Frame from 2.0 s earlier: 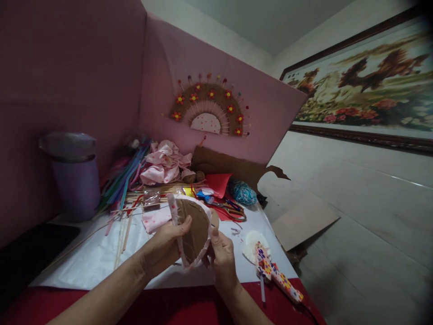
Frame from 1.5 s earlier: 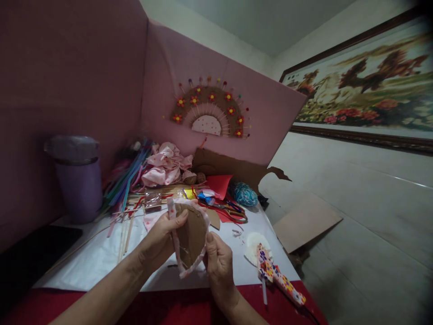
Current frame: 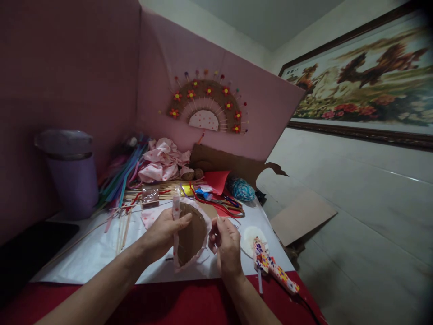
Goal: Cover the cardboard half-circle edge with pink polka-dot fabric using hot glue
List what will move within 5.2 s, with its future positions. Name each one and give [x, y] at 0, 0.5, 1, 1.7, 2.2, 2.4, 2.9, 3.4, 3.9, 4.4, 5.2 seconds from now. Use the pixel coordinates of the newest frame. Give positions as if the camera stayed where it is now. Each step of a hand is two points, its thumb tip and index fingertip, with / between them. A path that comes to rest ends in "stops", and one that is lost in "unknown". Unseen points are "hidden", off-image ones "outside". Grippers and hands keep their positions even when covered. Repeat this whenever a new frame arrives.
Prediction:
left hand: [195, 215]/[198, 219] [194, 212]/[195, 213] [192, 211]/[195, 211] [197, 216]/[198, 217] [194, 212]/[196, 212] [193, 210]/[195, 211] [195, 214]/[197, 213] [194, 209]/[194, 209] [196, 214]/[195, 213] [196, 214]/[196, 210] [192, 207]/[190, 204]
right hand: [218, 217]/[212, 227] [207, 224]/[206, 232] [208, 224]/[207, 236] [205, 228]/[206, 235] [206, 228]/[209, 237] [213, 219]/[212, 230] [207, 223]/[205, 243] [208, 222]/[208, 231] [207, 226]/[205, 234] [208, 229]/[210, 235] [214, 223]/[209, 234]

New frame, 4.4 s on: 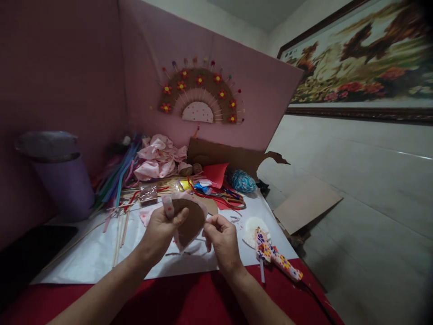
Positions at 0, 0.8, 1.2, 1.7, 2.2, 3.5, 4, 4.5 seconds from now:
cardboard half-circle with pink polka-dot fabric: [187, 222] [181, 223] [183, 222] [186, 221] [182, 222] [186, 234] [189, 235] [186, 231]
left hand: [190, 209]/[191, 205] [185, 202]/[184, 199] [187, 203]/[187, 203] [190, 210]/[194, 208] [187, 206]/[188, 206] [189, 210]/[191, 209] [191, 211]/[192, 209] [193, 214]/[196, 210]
right hand: [204, 223]/[206, 229] [210, 217]/[206, 228] [201, 219]/[204, 227] [204, 222]/[204, 228] [201, 227]/[202, 236] [203, 220]/[202, 242] [211, 215]/[202, 236] [205, 218]/[203, 227]

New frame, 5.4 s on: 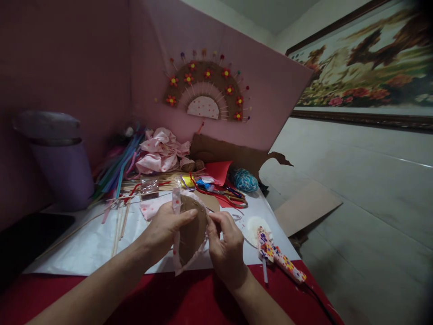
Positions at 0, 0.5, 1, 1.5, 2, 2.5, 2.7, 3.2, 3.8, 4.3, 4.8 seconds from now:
cardboard half-circle with pink polka-dot fabric: [190, 230] [189, 230] [188, 232] [188, 234] [190, 238] [189, 236] [189, 237] [190, 243] [189, 238] [190, 237] [186, 241]
left hand: [200, 212]/[200, 211] [198, 222]/[200, 217] [200, 218]/[199, 215] [202, 221]/[200, 217] [202, 221]/[199, 217] [206, 229]/[207, 223] [205, 230]/[208, 219] [208, 221]/[207, 223] [206, 220]/[206, 221] stops
right hand: [211, 221]/[205, 219] [211, 220]/[205, 221] [214, 210]/[209, 222] [208, 215]/[208, 237] [206, 219]/[208, 239] [217, 209]/[210, 221] [211, 213]/[211, 222] [212, 215]/[211, 221] [219, 210]/[211, 219] [209, 216]/[209, 224] [208, 217]/[210, 229]

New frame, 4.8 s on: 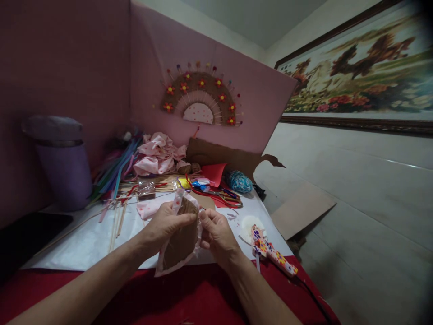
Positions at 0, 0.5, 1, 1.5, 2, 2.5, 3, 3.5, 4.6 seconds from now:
left hand: [200, 216]/[199, 213] [199, 216]/[195, 217] [201, 221]/[201, 218] [201, 220]/[198, 218] [199, 220]/[196, 217] [200, 221]/[202, 214] [199, 220]/[198, 217] [200, 216]/[198, 211] [191, 200]/[186, 201]
right hand: [201, 211]/[204, 224] [200, 213]/[203, 226] [203, 210]/[203, 223] [204, 215]/[203, 221] [204, 217]/[201, 223] [201, 211]/[203, 223] [198, 212]/[203, 226] [205, 209]/[201, 224] [198, 213]/[197, 232]

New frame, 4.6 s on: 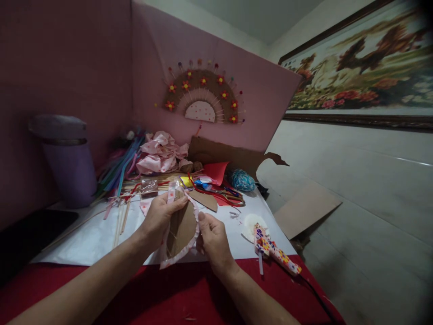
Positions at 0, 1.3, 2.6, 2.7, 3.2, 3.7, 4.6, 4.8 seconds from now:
left hand: [193, 197]/[188, 199] [185, 194]/[180, 195] [186, 197]/[180, 197] [188, 196]/[182, 196] [191, 198]/[187, 195] [193, 198]/[190, 197] [202, 206]/[202, 209] [202, 206]/[203, 210]
right hand: [200, 211]/[199, 229] [201, 211]/[196, 230] [196, 217]/[196, 238] [202, 214]/[198, 234] [198, 212]/[200, 229] [210, 207]/[197, 224] [214, 210]/[208, 211] [215, 206]/[210, 213]

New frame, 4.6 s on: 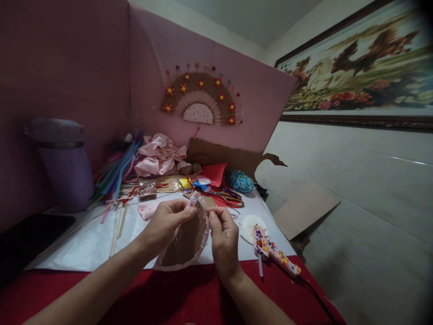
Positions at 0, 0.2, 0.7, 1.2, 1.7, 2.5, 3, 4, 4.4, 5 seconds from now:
floral-patterned hot glue gun: [269, 250] [269, 250] [269, 250] [269, 247] [271, 239] [293, 219] [285, 225] [268, 237] [279, 219] [280, 229]
white rounded paper pad: [252, 229] [252, 229] [252, 229] [252, 229] [252, 230] [252, 241] [248, 242] [241, 245] [253, 226] [255, 223]
left hand: [200, 209]/[201, 212] [200, 208]/[202, 212] [203, 208]/[202, 212] [204, 209]/[200, 214] [204, 211]/[200, 216] [203, 210]/[204, 216] [205, 213]/[204, 217] stops
right hand: [212, 212]/[206, 213] [214, 208]/[209, 215] [277, 242]/[271, 232] [274, 254]/[270, 246] [270, 248]/[272, 240] [288, 221]/[284, 219] unknown

